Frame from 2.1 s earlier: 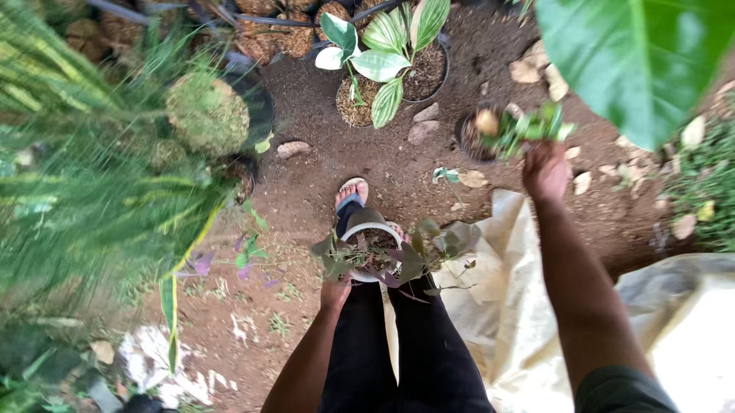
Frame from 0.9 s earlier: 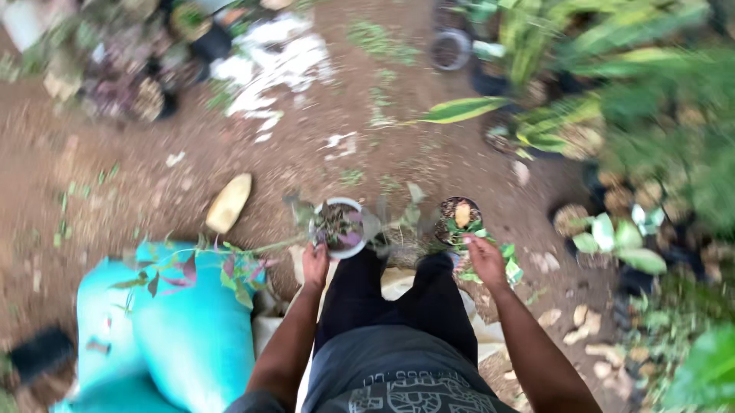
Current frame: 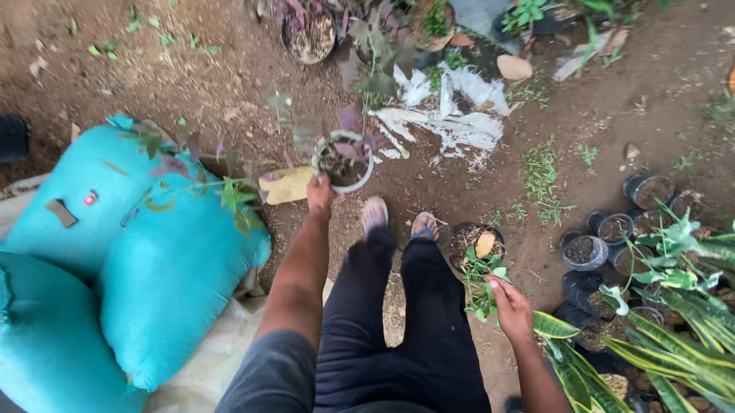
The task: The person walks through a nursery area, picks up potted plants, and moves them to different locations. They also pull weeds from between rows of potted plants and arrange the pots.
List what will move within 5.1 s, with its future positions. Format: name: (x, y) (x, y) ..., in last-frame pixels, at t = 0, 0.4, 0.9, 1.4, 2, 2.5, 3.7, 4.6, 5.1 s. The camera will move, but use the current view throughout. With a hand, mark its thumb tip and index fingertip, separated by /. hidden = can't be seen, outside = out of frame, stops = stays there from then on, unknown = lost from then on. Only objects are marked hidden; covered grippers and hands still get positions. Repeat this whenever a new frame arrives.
white pot with purple-leaved plant: (343, 161) (341, 76) (308, 70) (308, 70) (308, 70) hidden hidden hidden hidden
black hanging pot with variegated vine: (477, 251) (467, 205) (426, 181) (397, 196) (97, 212) outside outside outside outside
left hand: (327, 178)/(330, 174) (334, 104)/(336, 103) (344, 127)/(334, 125) (325, 308)/(331, 317) (31, 308)/(46, 289) outside outside outside outside
right hand: (493, 285)/(490, 277) (483, 240)/(481, 236) (447, 211)/(445, 206) (426, 210)/(418, 200) (102, 183)/(105, 167) outside outside outside outside

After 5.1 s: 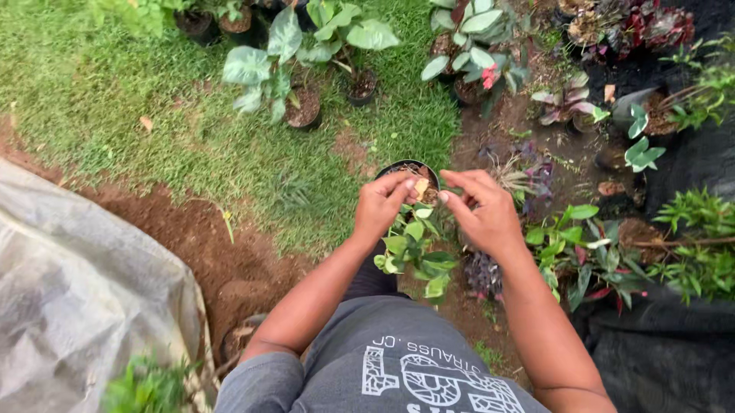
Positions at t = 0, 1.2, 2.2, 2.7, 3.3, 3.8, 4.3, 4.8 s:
black hanging pot with variegated vine: (408, 193) outside outside outside outside (302, 37) (311, 151) (326, 252)
hanging pot with lime-green plant: hidden outside outside outside outside outside outside (111, 183)
left hand: (411, 182)/(417, 178) outside outside outside outside (294, 32)/(287, 32) (314, 172)/(303, 177) (356, 282)/(351, 286)
right hand: (445, 197)/(445, 174) outside outside outside outside outside (182, 65)/(180, 85) (158, 256)/(181, 274)

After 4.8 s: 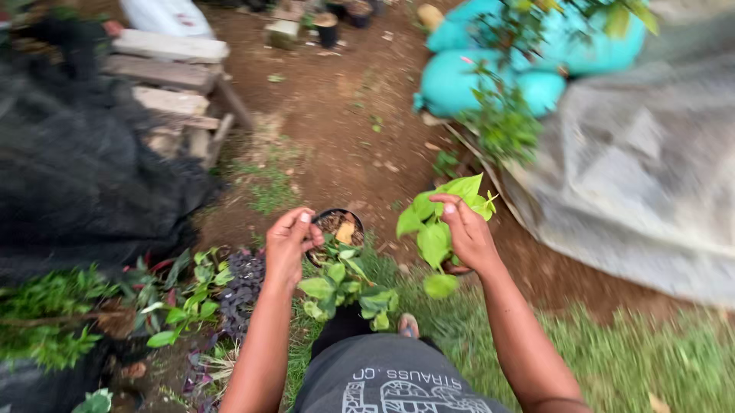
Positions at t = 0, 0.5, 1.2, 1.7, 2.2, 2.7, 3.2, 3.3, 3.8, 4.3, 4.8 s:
black hanging pot with variegated vine: (336, 236) (256, 180) (177, 92) (127, 2) outside outside outside outside outside outside outside
hanging pot with lime-green plant: (448, 235) (309, 122) (225, 43) outside outside outside outside outside outside outside outside
left hand: (306, 216)/(312, 213) (231, 154)/(240, 159) (139, 60)/(152, 65) outside outside outside outside outside outside outside outside
right hand: (448, 206)/(434, 199) (340, 95)/(332, 123) (238, 9)/(246, 40) outside outside outside outside outside outside outside outside

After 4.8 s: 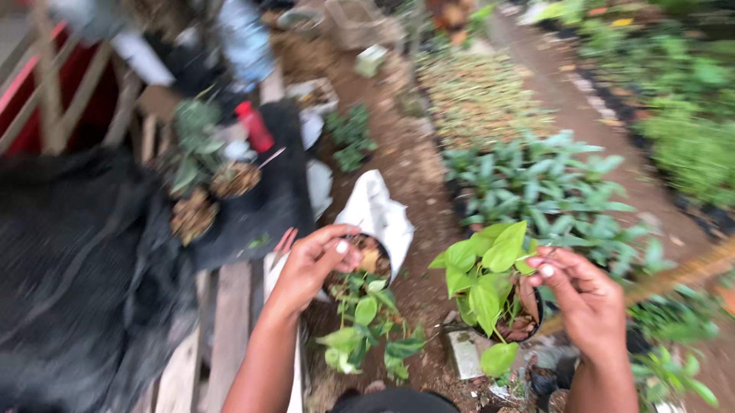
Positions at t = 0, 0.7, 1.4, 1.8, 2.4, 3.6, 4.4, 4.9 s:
black hanging pot with variegated vine: (358, 267) (288, 339) (274, 378) (226, 337) (218, 288) (228, 297) stops
hanging pot with lime-green plant: (496, 293) (397, 259) (349, 303) (288, 292) (280, 289) stops
left hand: (344, 246)/(355, 236) (276, 317)/(271, 300) (231, 365)/(223, 357) (196, 315)/(201, 312) (200, 275)/(198, 267) outside outside outside
right hand: (547, 271)/(543, 254) (424, 229)/(413, 221) (339, 275)/(332, 272) (279, 273)/(275, 270) (258, 266)/(257, 265) (328, 319)/(333, 327) outside outside

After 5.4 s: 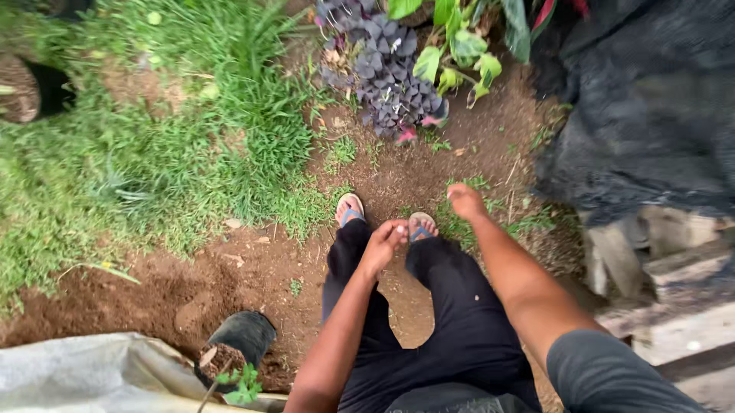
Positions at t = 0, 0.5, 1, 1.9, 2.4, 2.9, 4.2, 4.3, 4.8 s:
small black pot with pink-leaved plant: (432, 117) (431, 121) (433, 116) (461, 123) (453, 129) (457, 114) (477, 124) stops
left hand: (402, 231)/(408, 227) (378, 159)/(378, 152) (374, 165)/(370, 156) (378, 162)/(375, 154) (380, 162)/(376, 155) (388, 156)/(384, 149) (394, 146)/(391, 138) (393, 145)/(391, 135) (367, 130)/(362, 117)
right hand: (445, 191)/(444, 186) (437, 114)/(438, 104) (440, 114)/(449, 100) (482, 126)/(468, 128) (452, 134)/(458, 132) (452, 131)/(457, 128) (439, 135)/(433, 135) (436, 127)/(433, 126) (424, 116)/(421, 112)

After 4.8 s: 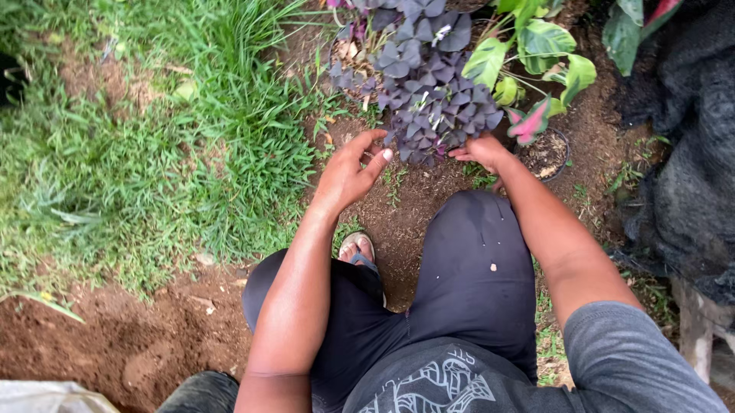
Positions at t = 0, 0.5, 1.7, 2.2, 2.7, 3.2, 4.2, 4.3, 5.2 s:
left hand: (391, 156)/(384, 134) (360, 146)/(355, 129) (408, 170)/(410, 160) (369, 411)/(365, 360) outside outside outside outside outside
right hand: (465, 141)/(460, 135) (473, 146)/(469, 144) (474, 152)/(459, 96) outside/(451, 369) outside outside outside outside outside

